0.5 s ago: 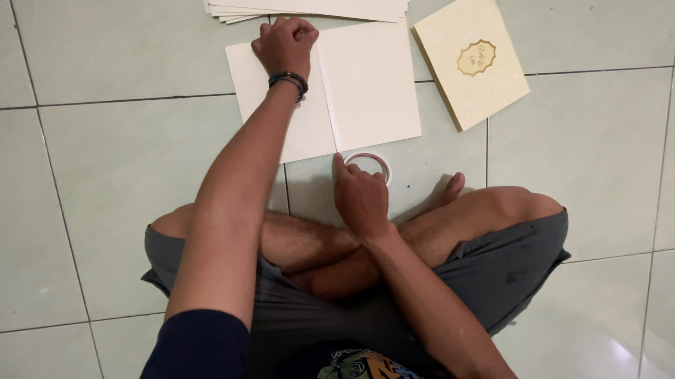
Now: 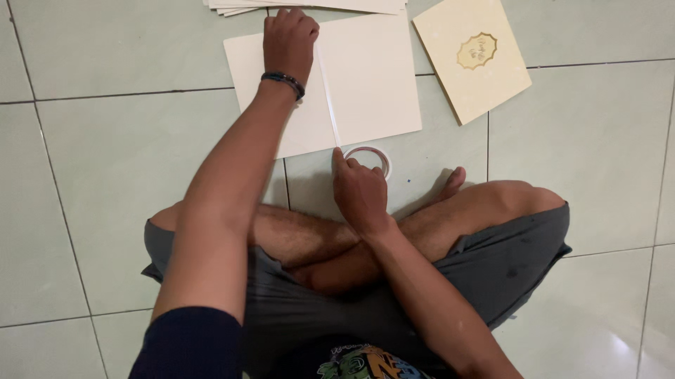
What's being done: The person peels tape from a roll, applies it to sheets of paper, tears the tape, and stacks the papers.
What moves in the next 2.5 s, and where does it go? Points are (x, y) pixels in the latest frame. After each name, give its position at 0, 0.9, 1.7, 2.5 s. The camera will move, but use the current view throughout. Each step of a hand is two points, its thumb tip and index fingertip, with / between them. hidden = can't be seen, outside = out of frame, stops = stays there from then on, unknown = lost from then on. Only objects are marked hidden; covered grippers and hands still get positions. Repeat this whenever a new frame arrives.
roll of white tape: (367, 166) (366, 164) (365, 171) (337, 189)
left hand: (304, 30)/(313, 38) (332, 95)/(312, 30) (338, 143)/(323, 78) (340, 143)/(322, 80)
right hand: (354, 177)/(341, 151) (353, 175)/(340, 149) (347, 180)/(339, 172) (317, 206)/(313, 199)

